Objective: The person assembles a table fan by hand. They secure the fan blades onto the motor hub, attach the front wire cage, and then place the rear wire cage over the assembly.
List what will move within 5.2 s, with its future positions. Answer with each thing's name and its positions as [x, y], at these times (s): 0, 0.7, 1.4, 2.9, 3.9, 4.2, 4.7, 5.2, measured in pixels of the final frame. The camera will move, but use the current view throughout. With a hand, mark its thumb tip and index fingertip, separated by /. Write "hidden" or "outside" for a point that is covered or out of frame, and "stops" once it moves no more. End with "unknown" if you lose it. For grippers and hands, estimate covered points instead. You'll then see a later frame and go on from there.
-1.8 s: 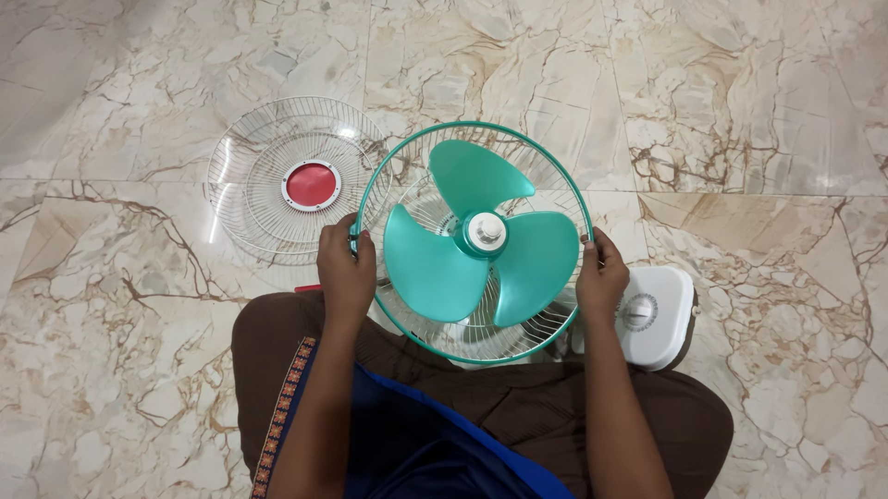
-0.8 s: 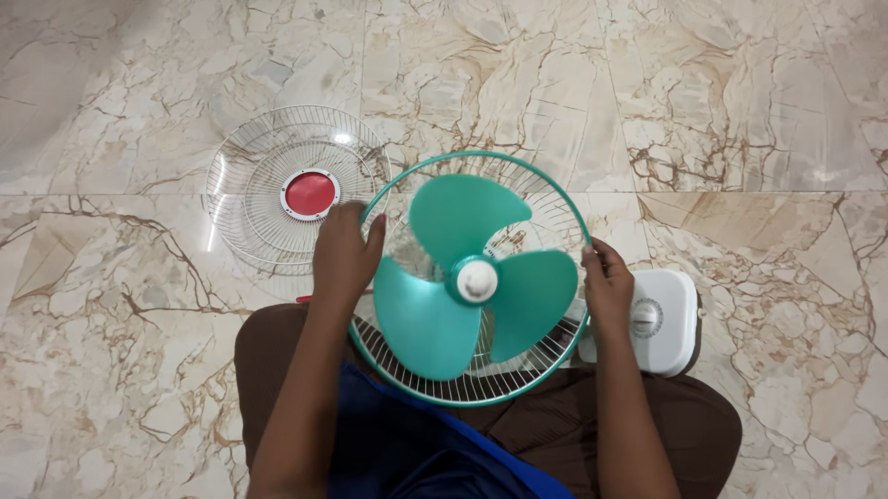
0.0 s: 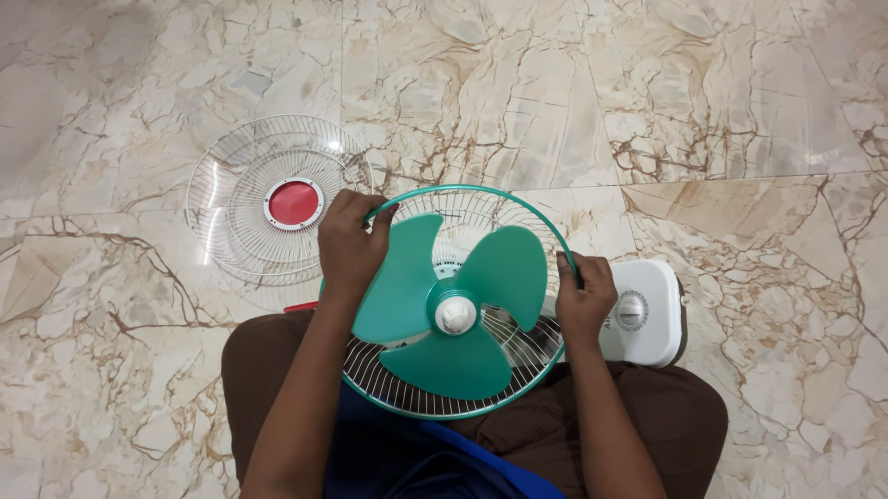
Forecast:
table fan with green blades: [457, 310] [458, 317] [461, 327] [462, 290] stops
white wire cage with red badge: [291, 204] [291, 204] [291, 204] [291, 204] [76, 67] [385, 196] [469, 245] [469, 244]
green plastic rim ring: [451, 301] [453, 308] [454, 321] [456, 294] [456, 292] [455, 294] [451, 289] [453, 286]
left hand: [391, 208]/[384, 204] [392, 236]/[379, 202] [369, 348]/[357, 314] [300, 285]/[273, 265] outside [199, 342]/[206, 350] [325, 318]/[345, 309] [328, 323]/[322, 296]
right hand: [561, 259]/[566, 255] [564, 269]/[564, 257] [573, 294]/[567, 284] [553, 313]/[582, 288] [558, 305]/[591, 286] [612, 316]/[609, 276] [567, 320]/[587, 276] [541, 317]/[581, 272]

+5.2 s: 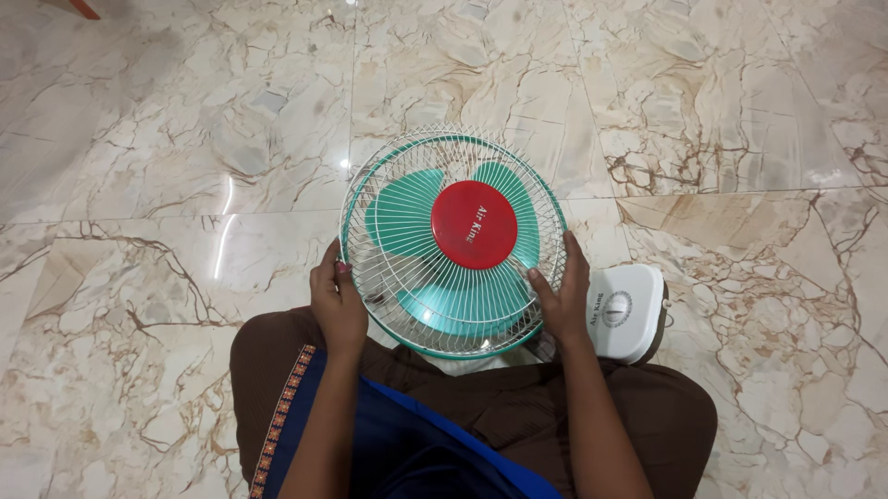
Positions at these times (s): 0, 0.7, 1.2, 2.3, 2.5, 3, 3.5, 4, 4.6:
left hand: [342, 264]/[338, 242] [352, 267]/[350, 247] [370, 270]/[358, 254] [369, 270]/[352, 238] [370, 269]/[352, 239] [372, 252]/[351, 230] [361, 234]/[353, 216] [389, 239]/[346, 219] [389, 241]/[346, 225]
right hand: [532, 271]/[568, 234] [549, 263]/[574, 231] [567, 265]/[579, 228] [562, 262]/[588, 222] [568, 263]/[590, 226] [562, 266]/[584, 224] [559, 267]/[581, 225] [560, 262]/[574, 228] [566, 257]/[576, 229]

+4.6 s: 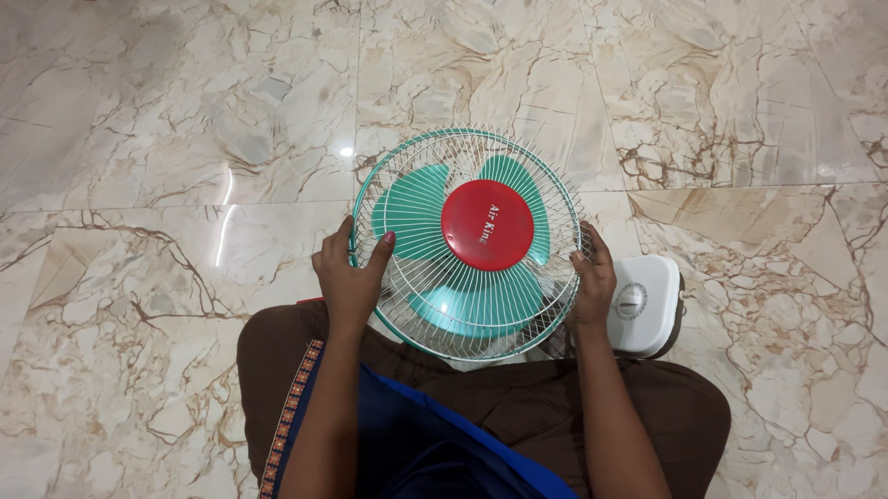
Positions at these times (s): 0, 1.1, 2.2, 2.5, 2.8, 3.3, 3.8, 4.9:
table fan with green blades: [473, 245] [469, 264] [467, 276] [465, 274] [465, 272] [466, 271] [467, 273] [460, 276]
white wire cage with red badge: [484, 227] [479, 259] [476, 272] [476, 270] [477, 269] [477, 269] [476, 270] [477, 281]
green plastic rim ring: [466, 244] [460, 266] [459, 278] [457, 276] stops
left hand: [396, 240]/[352, 222] [389, 278]/[338, 263] [386, 279]/[338, 269] [384, 277]/[333, 269] [385, 279]/[334, 267] [386, 276]/[336, 264] [383, 276]/[334, 267] [363, 277]/[348, 263]
right hand: [576, 255]/[586, 227] [574, 259]/[583, 241] [521, 164]/[516, 186] [518, 158]/[514, 189] [520, 159]/[512, 162] [502, 172]/[511, 171] [504, 173]/[508, 174] [528, 200]/[531, 204]

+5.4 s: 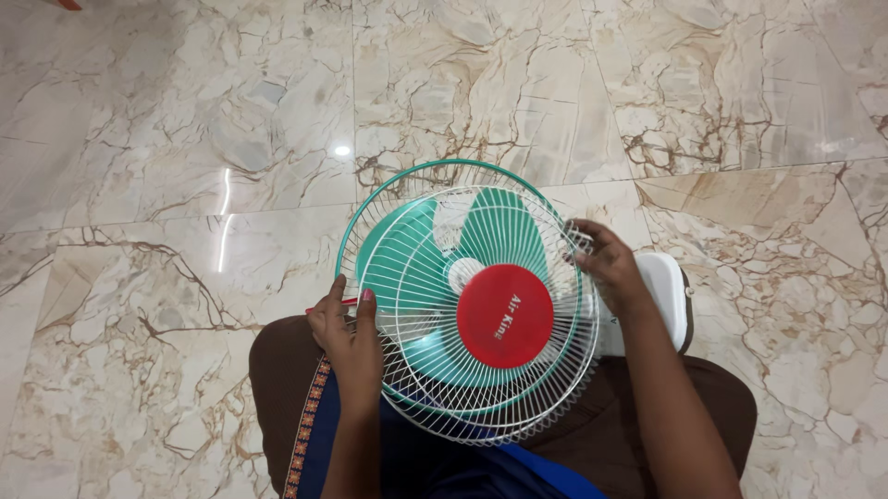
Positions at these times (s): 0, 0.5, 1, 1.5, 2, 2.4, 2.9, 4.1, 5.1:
white wire cage with red badge: [499, 316] [492, 290] [484, 267] [484, 262] [483, 262] [481, 261] [477, 265] stops
left hand: [369, 296]/[344, 278] [364, 302]/[342, 279] [396, 310]/[344, 282] [392, 301]/[347, 281] [388, 298]/[348, 277] [412, 308]/[344, 276] stops
right hand: [575, 256]/[573, 223] [553, 218]/[557, 197] [574, 216]/[560, 188] [582, 250]/[575, 217] [583, 252]/[580, 225] [579, 239]/[565, 234] [578, 240]/[572, 233] [591, 205]/[564, 228] [554, 174]/[550, 209]

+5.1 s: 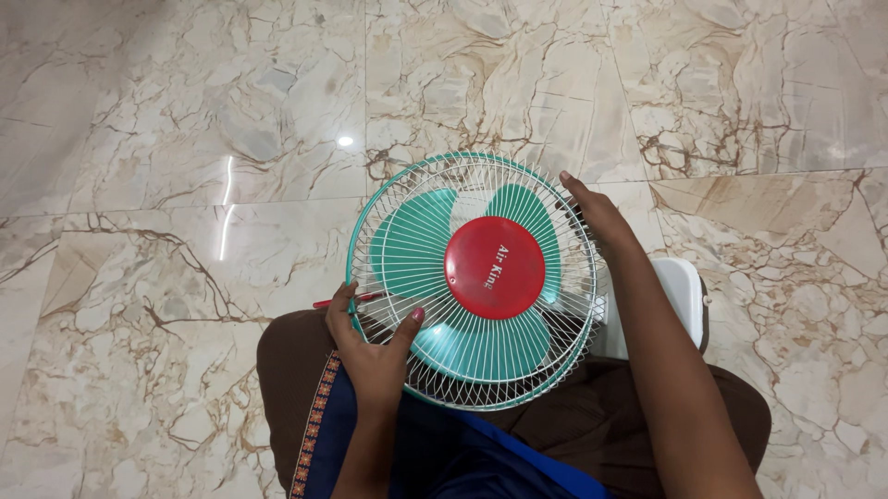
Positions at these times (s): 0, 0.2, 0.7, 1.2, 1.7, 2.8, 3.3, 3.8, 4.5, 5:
left hand: [419, 311]/[353, 282] [419, 312]/[353, 284] [417, 309]/[352, 280] [418, 312]/[355, 284] [419, 314]/[344, 287] [480, 143]/[447, 145] [483, 133]/[452, 156] [453, 145]/[426, 175] [376, 213]/[367, 181] [401, 371]/[345, 291]
right hand: [564, 176]/[559, 211] [575, 183]/[561, 210] [584, 240]/[567, 243] [591, 254]/[581, 249] [582, 262]/[588, 246] [578, 263]/[583, 249] [586, 259]/[591, 242] [594, 261]/[597, 241] [583, 287]/[595, 239] [572, 289]/[591, 252]

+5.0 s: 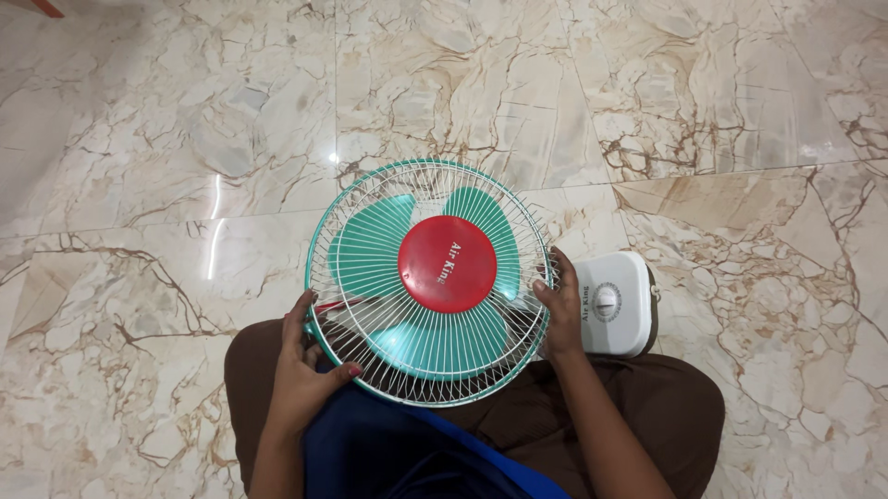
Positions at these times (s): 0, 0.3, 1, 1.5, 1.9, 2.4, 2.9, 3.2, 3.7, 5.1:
table fan with green blades: [436, 277] [439, 275] [442, 273] [446, 275] [448, 265] [453, 263] [455, 261] [458, 258] [453, 261] [455, 267]
white wire cage with red badge: [445, 266] [449, 262] [458, 251] [457, 266] [471, 293] [768, 158] [721, 233] [699, 251] stops
green plastic rim ring: [429, 281] [432, 281] [437, 279] [441, 280] [439, 276] [440, 273] [442, 269] [448, 264] [446, 270] [550, 262]
left hand: [364, 368]/[310, 292] [366, 354]/[315, 287] [359, 325]/[323, 289] [339, 311]/[318, 292] [333, 299]/[328, 287] [336, 285]/[330, 276] [331, 283]/[325, 276] [318, 274]/[340, 266] [362, 283]/[331, 276] [300, 308]/[351, 288]
right hand: [535, 285]/[555, 250] [542, 282]/[556, 254] [548, 277]/[563, 256] [584, 259]/[568, 253] [659, 269]/[630, 274] outside/[835, 306] [670, 233]/[690, 251] [644, 261]/[656, 269] [665, 240]/[662, 234] [723, 289]/[732, 266]

